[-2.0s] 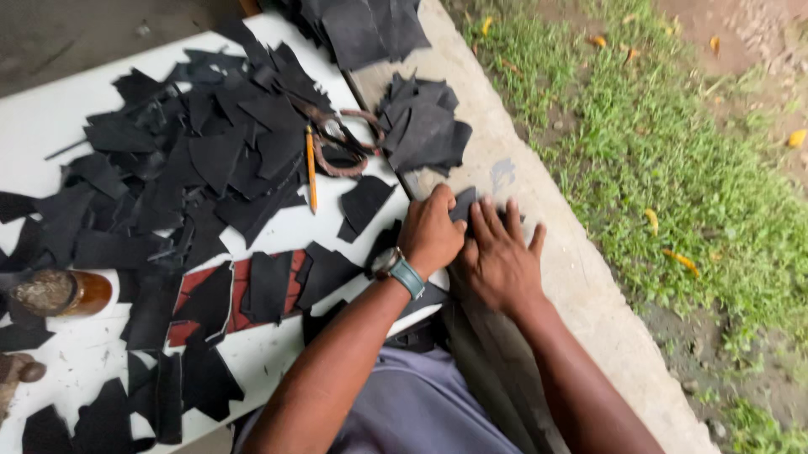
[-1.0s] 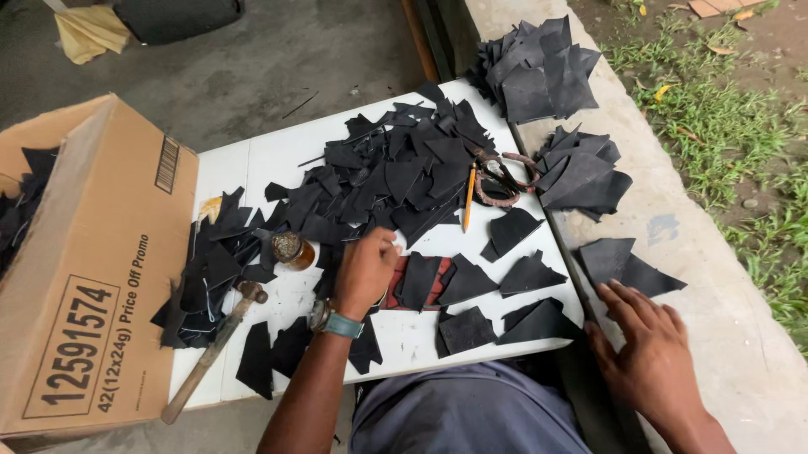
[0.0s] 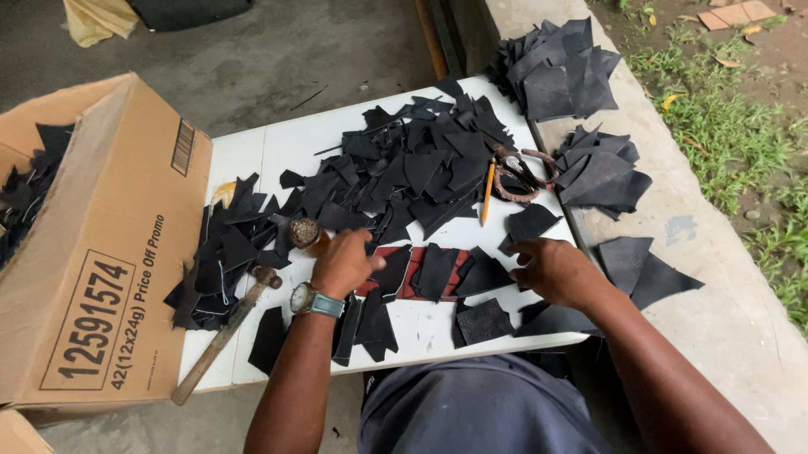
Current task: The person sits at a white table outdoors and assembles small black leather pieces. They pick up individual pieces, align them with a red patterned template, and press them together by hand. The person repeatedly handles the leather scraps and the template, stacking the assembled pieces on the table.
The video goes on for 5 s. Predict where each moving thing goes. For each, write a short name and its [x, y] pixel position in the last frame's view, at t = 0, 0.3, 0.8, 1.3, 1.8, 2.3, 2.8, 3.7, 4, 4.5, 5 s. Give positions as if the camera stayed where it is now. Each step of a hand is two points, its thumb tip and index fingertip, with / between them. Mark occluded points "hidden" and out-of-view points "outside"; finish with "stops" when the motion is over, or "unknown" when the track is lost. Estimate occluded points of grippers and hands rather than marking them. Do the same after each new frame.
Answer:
joined pointed black leather piece: [643, 271] [643, 271] [643, 271] [643, 271] [643, 271] [643, 271] [643, 271] [643, 271] [643, 271] [628, 223] [573, 176]
notched black leather piece: [391, 270] [386, 256] [369, 245] [551, 270] [699, 357] [671, 347] stops
angular black leather piece: [482, 272] [463, 267] [482, 221] [649, 277] [736, 411] [726, 401] stops
jagged black leather piece: [436, 271] [436, 271] [436, 271] [436, 271] [436, 271] [436, 271] [434, 250] [442, 256] [647, 238] [713, 295] [675, 307]
left hand: [383, 259]/[370, 234] [398, 274]/[384, 247] [368, 241]/[364, 235] [539, 263]/[547, 248] [692, 339]/[698, 330] [416, 251]/[401, 241] [436, 252]/[424, 231] [413, 228]/[421, 216] [507, 251]/[498, 229] [601, 215]/[598, 198] [490, 169]/[488, 158]
right hand: [514, 274]/[507, 248] [473, 281]/[478, 249] [481, 231]/[480, 222] [666, 288]/[653, 267] [757, 417]/[791, 376] [492, 302]/[491, 282] [440, 256]/[443, 217] [460, 259]/[468, 245] [676, 247]/[677, 235] [753, 302]/[751, 286] [705, 312]/[730, 282]

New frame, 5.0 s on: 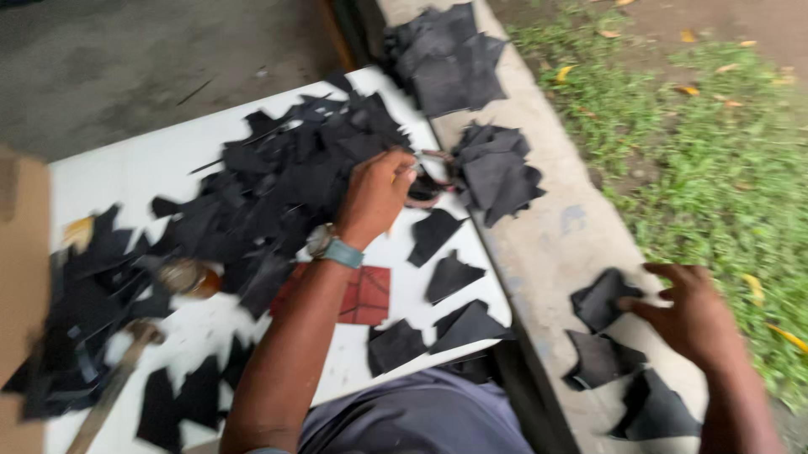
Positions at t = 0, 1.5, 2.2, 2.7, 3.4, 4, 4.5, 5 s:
red patterned template: [333, 293] [345, 256] [378, 235] [525, 207] [621, 241] [542, 225] stops
jagged black leather piece: [603, 300] [601, 296] [601, 296] [601, 296] [601, 296] [601, 296] [630, 282] [610, 274]
four-sided black leather piece: [263, 285] [263, 285] [285, 293] [289, 291] [295, 288] stops
small stack of black leather pieces: [495, 170] [495, 170] [495, 170] [495, 170] [498, 138] stops
left hand: [412, 175]/[410, 162] [348, 226]/[347, 212] [295, 292]/[276, 256] [321, 263]/[302, 225] [501, 179]/[515, 161] [489, 205]/[488, 192] [623, 303]/[619, 271] [597, 273]/[596, 243]
right hand: [630, 305]/[651, 272] [404, 267]/[421, 221] [415, 250]/[419, 223] [576, 225]/[585, 206] [688, 251]/[687, 238] [605, 222]/[621, 198] [575, 361]/[577, 339] [621, 312]/[637, 264]

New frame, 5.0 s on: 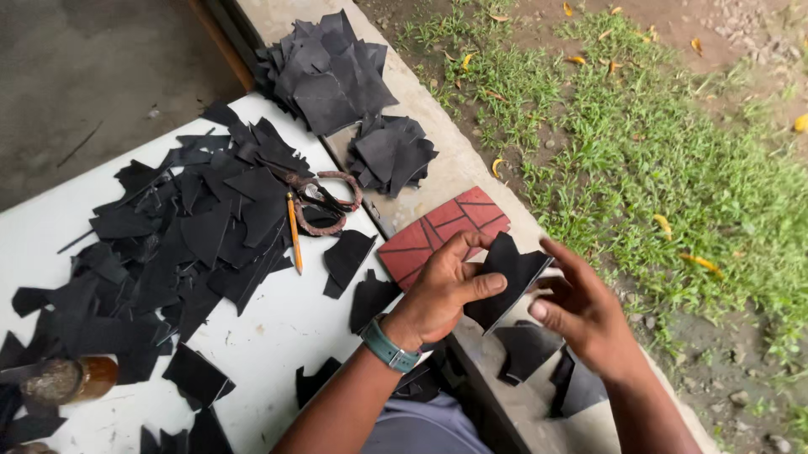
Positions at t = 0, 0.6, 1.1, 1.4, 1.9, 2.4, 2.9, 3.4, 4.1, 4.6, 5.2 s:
notched black leather piece: [526, 349] [525, 343] [449, 304] [443, 296] [441, 299] [435, 318] [440, 336] [467, 295] [431, 333] stops
jagged black leather piece: [505, 280] [381, 266] [429, 253] [436, 252] [411, 250] [393, 333] [401, 346] [410, 301] [424, 291] stops
left hand: [496, 280]/[492, 248] [384, 228]/[382, 211] [430, 258]/[435, 235] [432, 249]/[444, 218] [417, 247]/[432, 210] [418, 310]/[407, 308] [431, 320]/[421, 316] [427, 307]/[431, 277] [417, 294]/[431, 266] [416, 303]/[433, 275] [420, 306]/[434, 262]
right hand: [528, 310]/[536, 257] [540, 321]/[545, 307] [459, 296]/[449, 286] [452, 298]/[444, 283] [453, 298]/[446, 285] [448, 312]/[462, 257] [455, 315]/[450, 266] [476, 299]/[470, 282] [444, 327]/[440, 311] stops

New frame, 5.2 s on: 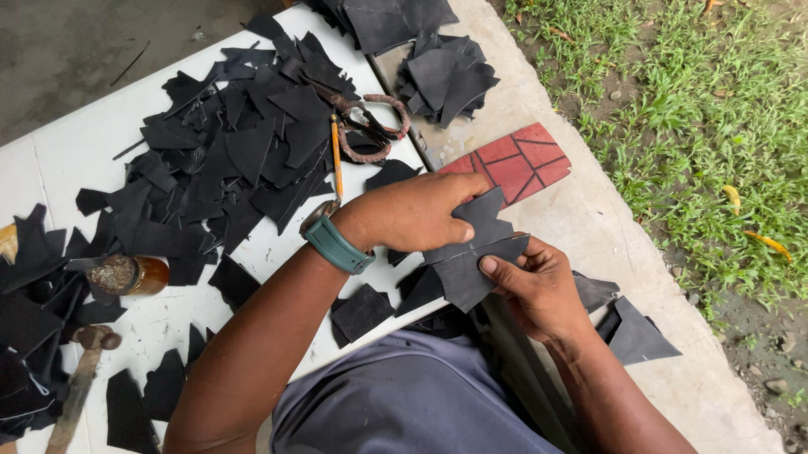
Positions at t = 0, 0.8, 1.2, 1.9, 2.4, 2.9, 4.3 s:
notched black leather piece: [475, 271] [529, 261] [526, 269] [521, 269] [518, 264] [528, 243] [529, 228]
jagged black leather piece: [476, 223] [482, 253] [478, 263] [474, 264] [480, 257] [476, 239] [472, 225]
left hand: [469, 237]/[489, 194] [499, 239]/[509, 218] [496, 240]/[501, 211] [498, 229]/[494, 194] [503, 226]/[493, 201] [490, 251]/[491, 228] [488, 245]/[485, 222]
right hand: [489, 262]/[486, 248] [526, 256]/[526, 234] [523, 258]/[523, 237] [516, 242]/[514, 238] [510, 236]/[517, 235] [518, 258]/[507, 239] [507, 268]/[505, 248]

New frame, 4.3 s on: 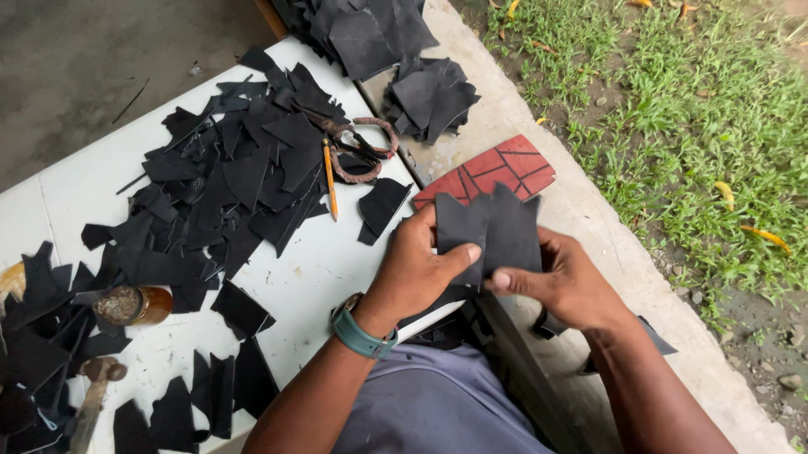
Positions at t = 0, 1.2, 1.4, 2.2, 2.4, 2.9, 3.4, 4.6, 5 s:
notched black leather piece: [514, 235] [518, 225] [513, 223] [511, 222] [516, 227] [539, 228] [534, 224] stops
jagged black leather piece: [461, 235] [463, 221] [464, 218] [460, 219] [467, 224] [511, 232] [504, 234] [500, 225] [501, 226]
left hand: [476, 253]/[472, 231] [475, 257]/[470, 228] [482, 249]/[472, 227] [470, 256]/[471, 227] [482, 255]/[472, 222] [512, 249]/[511, 216] [506, 252]/[504, 216] [506, 252]/[501, 211] [502, 252]/[495, 207]
right hand: [496, 274]/[494, 256] [499, 264]/[494, 252] [491, 258]/[491, 255] [492, 254]/[488, 236] [497, 257]/[496, 242] [524, 273]/[524, 239] [509, 263]/[514, 225] stops

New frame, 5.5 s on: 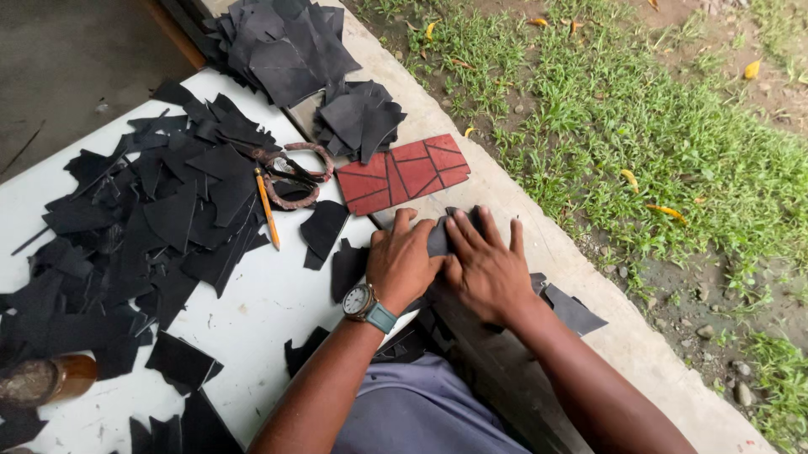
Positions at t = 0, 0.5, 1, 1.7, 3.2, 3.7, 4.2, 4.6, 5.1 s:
red patterned template: [403, 174] [403, 174] [403, 174] [403, 174] [430, 213] [422, 198] [414, 186] stops
notched black leather piece: [465, 227] [470, 240] [465, 237] [466, 229] [368, 113] stops
jagged black leather piece: [438, 238] [441, 247] [428, 253] [424, 236] [346, 119] stops
curved black leather piece: [323, 231] [323, 231] [323, 231] [323, 231] [323, 231] [322, 228] [287, 222] [384, 255] [409, 283]
left hand: [445, 263]/[433, 226] [445, 265]/[430, 227] [428, 248]/[411, 210] [425, 241]/[417, 200] [345, 239]/[308, 234] [313, 233]/[302, 226] [276, 226]/[263, 205] [380, 255]/[376, 237] [402, 263]/[410, 251]
right hand: [457, 271]/[454, 229] [462, 293]/[463, 264] [475, 253]/[478, 211] [462, 308]/[477, 260] [430, 253]/[414, 210] [428, 232]/[417, 197] [410, 223]/[400, 167] [413, 277]/[397, 218] [434, 284]/[428, 270]

